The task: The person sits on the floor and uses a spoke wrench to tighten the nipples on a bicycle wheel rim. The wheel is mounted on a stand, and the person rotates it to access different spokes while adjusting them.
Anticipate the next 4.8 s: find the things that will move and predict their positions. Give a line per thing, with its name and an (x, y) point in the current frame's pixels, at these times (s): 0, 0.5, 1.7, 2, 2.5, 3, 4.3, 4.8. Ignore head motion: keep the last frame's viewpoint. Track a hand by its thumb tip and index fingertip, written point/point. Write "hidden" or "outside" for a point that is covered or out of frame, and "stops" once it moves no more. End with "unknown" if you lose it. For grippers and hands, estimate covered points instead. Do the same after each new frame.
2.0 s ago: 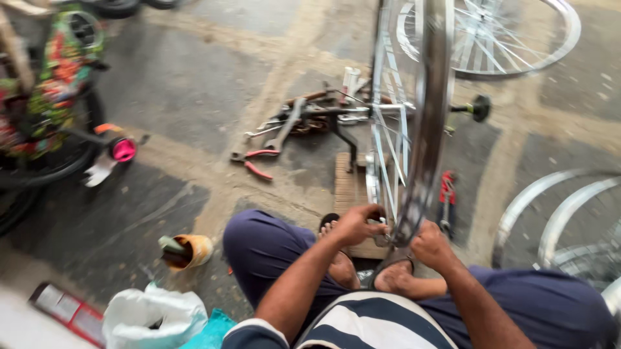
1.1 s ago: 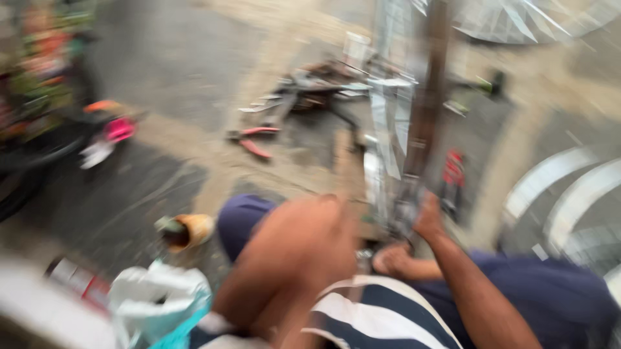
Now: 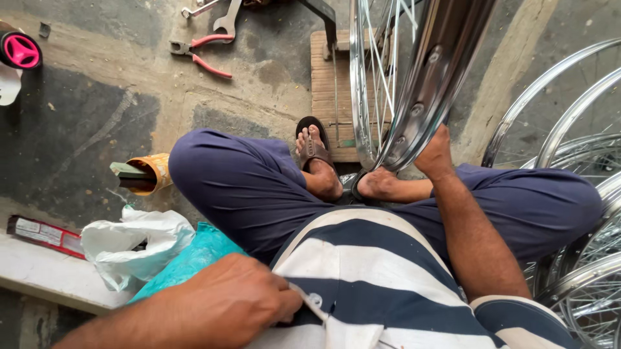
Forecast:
chrome spoked bicycle wheel: (412, 68) (412, 68) (430, 79) (430, 81) (432, 81) (431, 81) (450, 51) (452, 38)
small round metal spoke wrench: hidden hidden hidden hidden (398, 138) (398, 135) (371, 115) (372, 119)
left hand: (273, 322)/(275, 314) (331, 300)/(310, 256) (357, 170)/(354, 157) (359, 169)/(356, 156) (359, 169)/(356, 157) (365, 180)/(360, 165) (374, 94)/(375, 87) (386, 123)/(380, 108)
right hand: (408, 129)/(408, 129) (408, 128)/(410, 123) (396, 123)/(395, 118) (391, 122)/(387, 132) (401, 114)/(392, 133) (401, 112)/(393, 132) (372, 119)/(374, 111) (377, 147)/(377, 136)

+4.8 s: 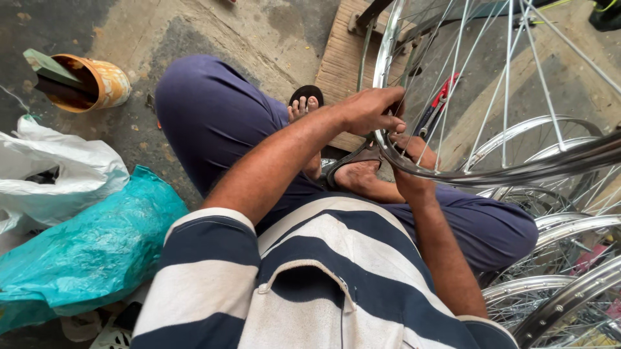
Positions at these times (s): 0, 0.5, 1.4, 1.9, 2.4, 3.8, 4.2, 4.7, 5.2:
chrome spoked bicycle wheel: (500, 78) (507, 50) (512, 41) (504, 65) (504, 69) (495, 73) (525, 99) (483, 108) (486, 111)
small round metal spoke wrench: (388, 121) (390, 126) (395, 123) (398, 122) (401, 124) hidden hidden hidden (424, 132)
left hand: (402, 131)/(397, 112) (400, 136)/(394, 116) (408, 119)/(394, 114) (404, 102)/(405, 92) (404, 106)/(405, 97) (395, 121)/(392, 101) (460, 139)/(454, 128) (375, 154)/(385, 141) (393, 166)/(391, 154)
right hand: (386, 150)/(392, 140) (386, 155)/(389, 150) (400, 144)/(404, 126) (403, 126)/(403, 110) (402, 127)/(407, 114) (402, 115)/(396, 110) (411, 103)/(415, 94) (430, 131)/(434, 125) (431, 131)/(434, 126)

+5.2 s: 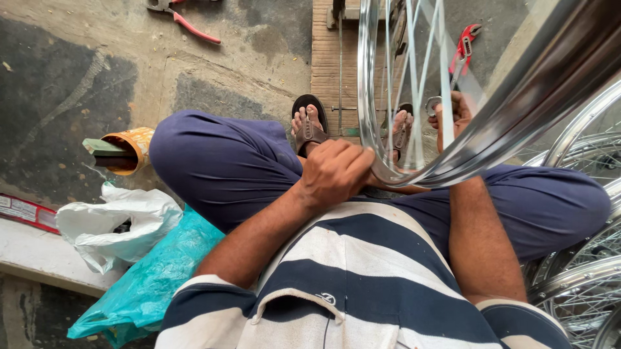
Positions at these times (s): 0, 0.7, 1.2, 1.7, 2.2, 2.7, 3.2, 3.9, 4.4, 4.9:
chrome spoked bicycle wheel: (461, 78) (459, 73) (488, 37) (488, 42) (494, 37) (496, 31) (491, 29) outside outside outside
small round metal spoke wrench: (434, 107) (415, 107) (391, 106) (390, 108) (387, 105) (399, 100) (391, 97) (393, 118) (397, 125) (369, 78)
left hand: (376, 162)/(370, 151) (371, 150)/(370, 136) (391, 83)/(390, 76) (394, 84)/(392, 78) (400, 76)/(375, 33) (392, 78)/(393, 66) (395, 98)/(388, 86) (402, 121)/(394, 110) (388, 132)/(409, 109) (385, 82)/(382, 64)
right hand: (441, 104)/(444, 96) (416, 103)/(420, 90) (392, 109)/(395, 98) (376, 119)/(385, 101) (391, 113)/(387, 100) (401, 98)/(400, 88) (393, 111)/(395, 94) (397, 149)/(400, 142) (416, 151)/(416, 140) (398, 116)/(393, 101)

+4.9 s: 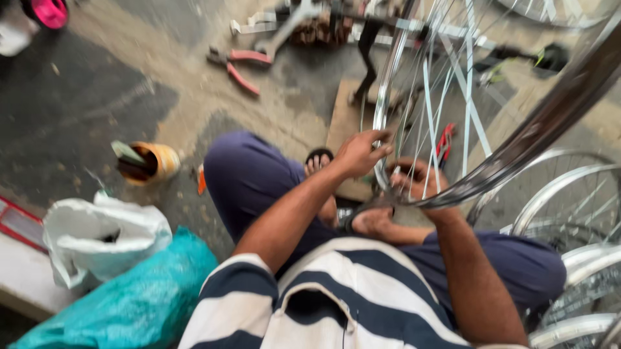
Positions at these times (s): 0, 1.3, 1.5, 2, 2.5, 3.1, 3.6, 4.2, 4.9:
chrome spoked bicycle wheel: (475, 87) (468, 113) (473, 104) (450, 116) (476, 135) (450, 148) (450, 152) (451, 151) (460, 144)
small round metal spoke wrench: (377, 144) (397, 174) (401, 180) hidden hidden (422, 174) (413, 181) (403, 188) (405, 173)
left hand: (391, 149)/(388, 136) (402, 177)/(393, 162) (402, 184)/(406, 172) (389, 175)/(383, 167) (445, 194)/(435, 184) (373, 201)/(375, 191) (377, 202)/(379, 191) (383, 207)/(381, 193) (397, 212)/(394, 199)
right hand: (399, 176)/(395, 166) (391, 197)/(397, 187) (401, 204)/(401, 198) (394, 186)/(398, 170) (399, 166)/(408, 157) (437, 171)/(426, 165) (421, 169)/(407, 174) (411, 162)/(394, 180) (407, 170)/(406, 167)

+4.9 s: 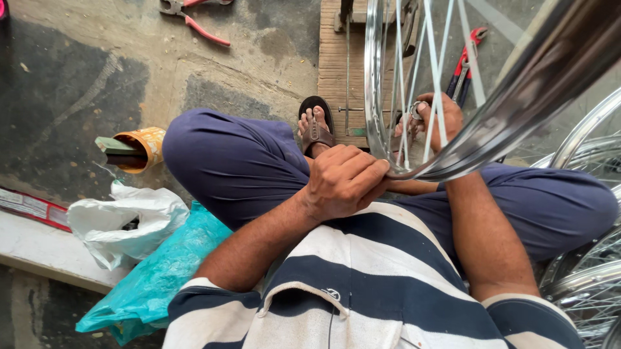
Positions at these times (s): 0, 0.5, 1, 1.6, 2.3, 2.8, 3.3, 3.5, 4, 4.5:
chrome spoked bicycle wheel: (466, 78) (486, 53) (488, 49) (488, 49) (487, 39) (472, 18) (473, 33) (471, 36) (472, 41) outside
small round metal spoke wrench: (418, 111) (392, 102) (393, 113) (396, 117) (395, 113) (395, 132) (383, 100) (392, 110) (394, 117) (399, 129)
left hand: (392, 178)/(386, 164) (389, 79)/(389, 71) (395, 101)/(402, 88) (394, 103)/(405, 82) (398, 122)/(393, 105) (395, 141)/(408, 122) (393, 107)/(392, 87) (395, 119)/(403, 95) (397, 127)/(401, 108) (403, 137)/(414, 111)
right hand: (421, 107)/(419, 102) (390, 106)/(386, 95) (394, 113)/(391, 102) (403, 110)/(402, 103) (391, 144)/(395, 133) (400, 158)/(404, 148) (406, 156)/(410, 145) (409, 156)/(411, 146) (409, 158)/(416, 147) (431, 156)/(438, 146)

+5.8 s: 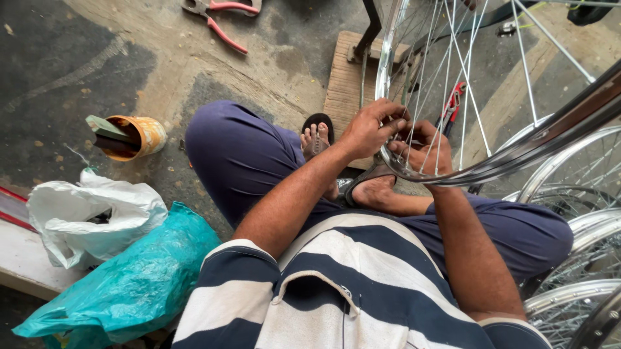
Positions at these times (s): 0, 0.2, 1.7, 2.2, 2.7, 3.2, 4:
chrome spoked bicycle wheel: (490, 82) (487, 55) (478, 99) (489, 110) (491, 108) (505, 104) (500, 96)
small round metal spoke wrench: (394, 139) (395, 142) hidden (431, 146) (427, 145) (424, 138) (409, 126)
left hand: (403, 125)/(404, 116) (403, 140)/(411, 124) (392, 165)/(394, 153) (405, 170)/(406, 160) (412, 186)/(411, 171) (435, 195)/(432, 177) (407, 115)/(409, 107)
right hand: (396, 145)/(402, 130) (413, 147)/(409, 137) (443, 143)/(445, 138) (433, 142)/(435, 139) (436, 142)/(438, 141) (431, 134)/(435, 130) (405, 135)/(407, 128)

